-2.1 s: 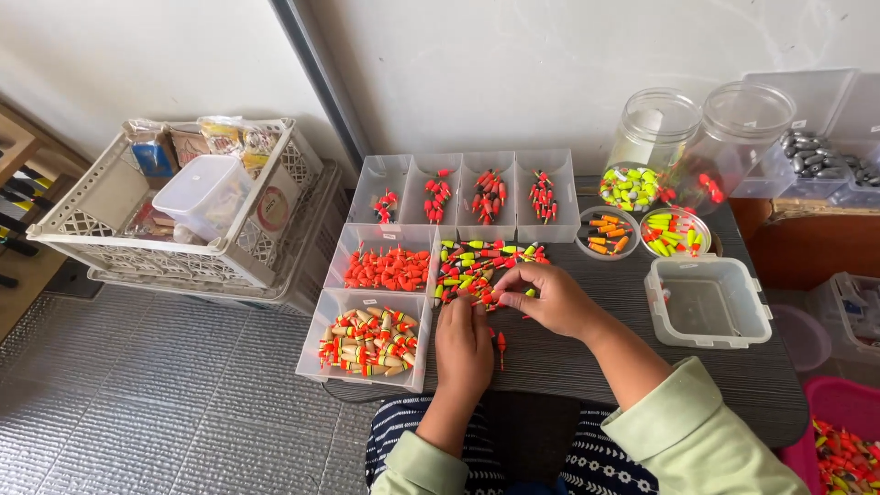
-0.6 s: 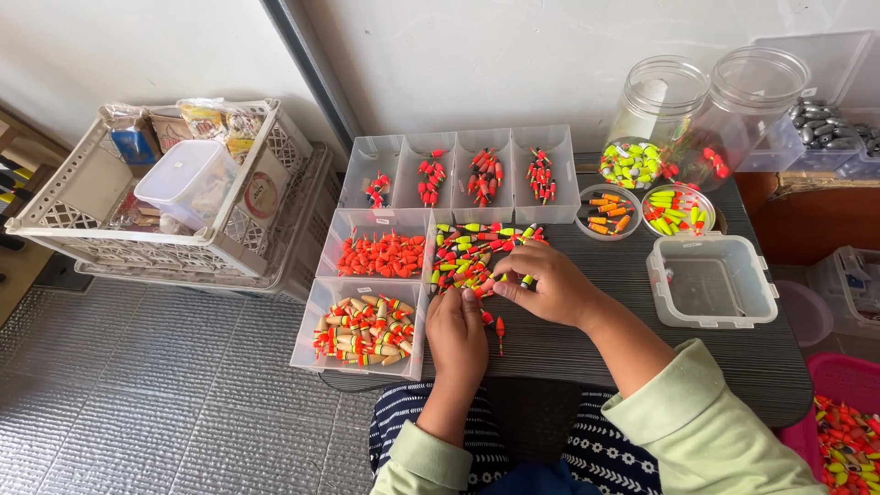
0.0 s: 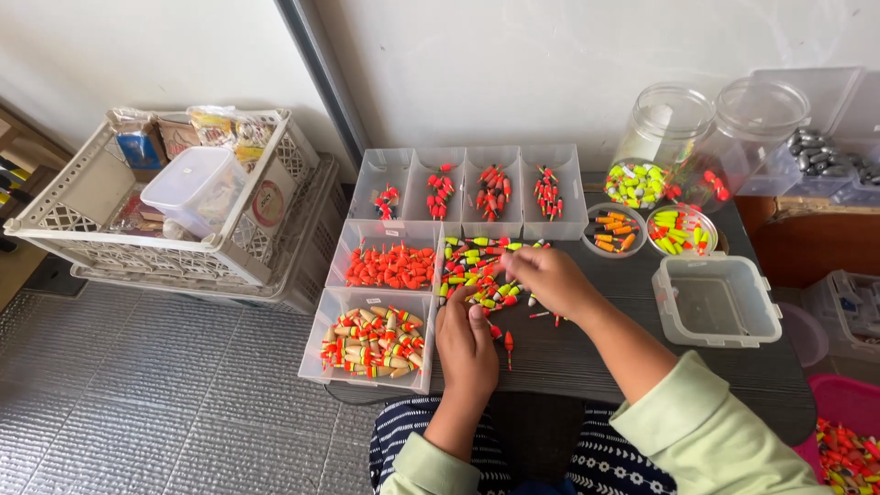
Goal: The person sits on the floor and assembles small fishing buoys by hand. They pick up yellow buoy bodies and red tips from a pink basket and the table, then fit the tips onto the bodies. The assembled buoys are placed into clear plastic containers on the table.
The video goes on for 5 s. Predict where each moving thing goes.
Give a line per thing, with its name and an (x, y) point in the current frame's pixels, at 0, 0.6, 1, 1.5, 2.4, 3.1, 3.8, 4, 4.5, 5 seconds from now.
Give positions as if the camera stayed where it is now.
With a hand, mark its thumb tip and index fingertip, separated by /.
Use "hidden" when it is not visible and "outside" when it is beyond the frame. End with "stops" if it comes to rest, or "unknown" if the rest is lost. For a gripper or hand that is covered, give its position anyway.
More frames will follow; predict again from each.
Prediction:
small red and black buoy: hidden (511, 302) (495, 305) (491, 303) (490, 306) (493, 308) (411, 199) (388, 170) stops
left hand: (469, 305)/(471, 290) (475, 306)/(478, 296) (486, 305)/(489, 308) (487, 305)/(491, 319) (484, 304)/(489, 324) (487, 305)/(491, 324) (364, 181)/(357, 193) (385, 215)/(375, 216) (492, 324)/(483, 294) (487, 321)/(488, 320)
right hand: (504, 258)/(509, 282) (514, 310)/(512, 299) (500, 309)/(493, 297) (497, 300)/(495, 295) (498, 293)/(497, 300) (505, 293)/(505, 309) (491, 348)/(503, 330) (488, 345)/(500, 327) (498, 306)/(496, 293) (497, 304)/(499, 303)

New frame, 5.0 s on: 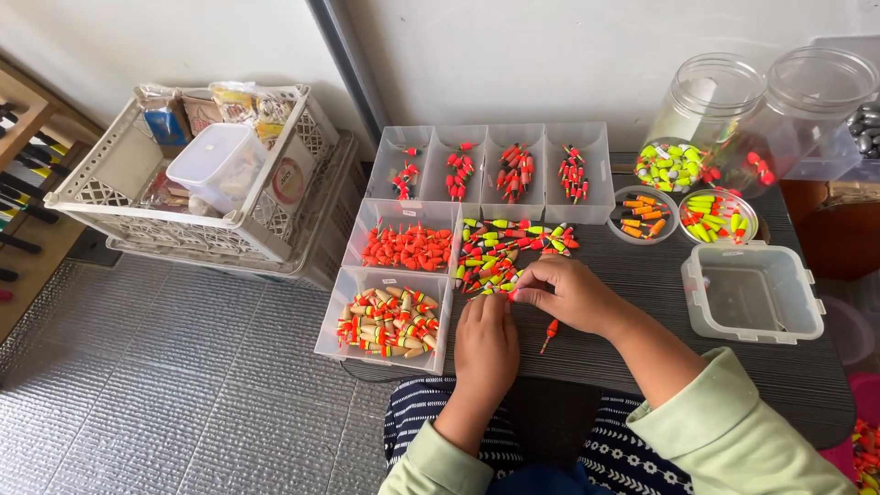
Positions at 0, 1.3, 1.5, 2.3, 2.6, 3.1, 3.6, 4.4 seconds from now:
small red and black buoy: (512, 293) (501, 297) (504, 295) (503, 297) (425, 165) (410, 157) stops
left hand: (505, 308)/(506, 307) (499, 305)/(501, 315) (498, 305)/(499, 312) (481, 300)/(488, 296) (499, 309)/(495, 308) (533, 352)/(517, 335) (537, 330)/(527, 325) (535, 324)/(534, 316)
right hand: (516, 292)/(518, 291) (509, 297)/(511, 297) (505, 303)/(505, 291) (488, 281)/(511, 289) (409, 162)/(430, 178) (554, 308)/(557, 292) (568, 349)/(569, 330) (554, 344)/(554, 311)

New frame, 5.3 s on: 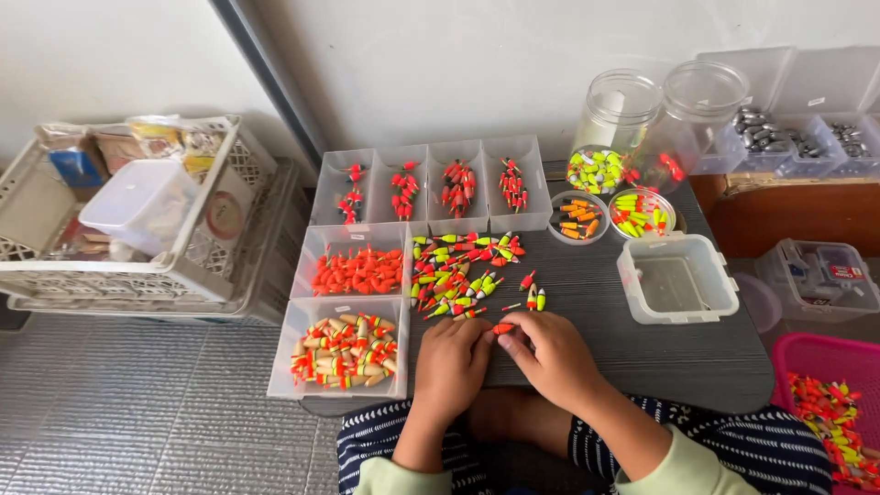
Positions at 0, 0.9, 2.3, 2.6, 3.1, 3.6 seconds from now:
orange-red buoy with thin stem: (503, 327) (500, 334) (495, 340) (464, 356) hidden hidden
left hand: (491, 334)/(491, 333) (484, 333)/(486, 340) (489, 338)/(487, 349) (439, 354)/(446, 362) (379, 317)/(364, 292) (502, 328)/(499, 307)
right hand: (502, 336)/(506, 328) (499, 348)/(500, 331) (501, 342)/(510, 355) (533, 322)/(532, 313) (553, 284)/(529, 273) (528, 292)/(531, 294)

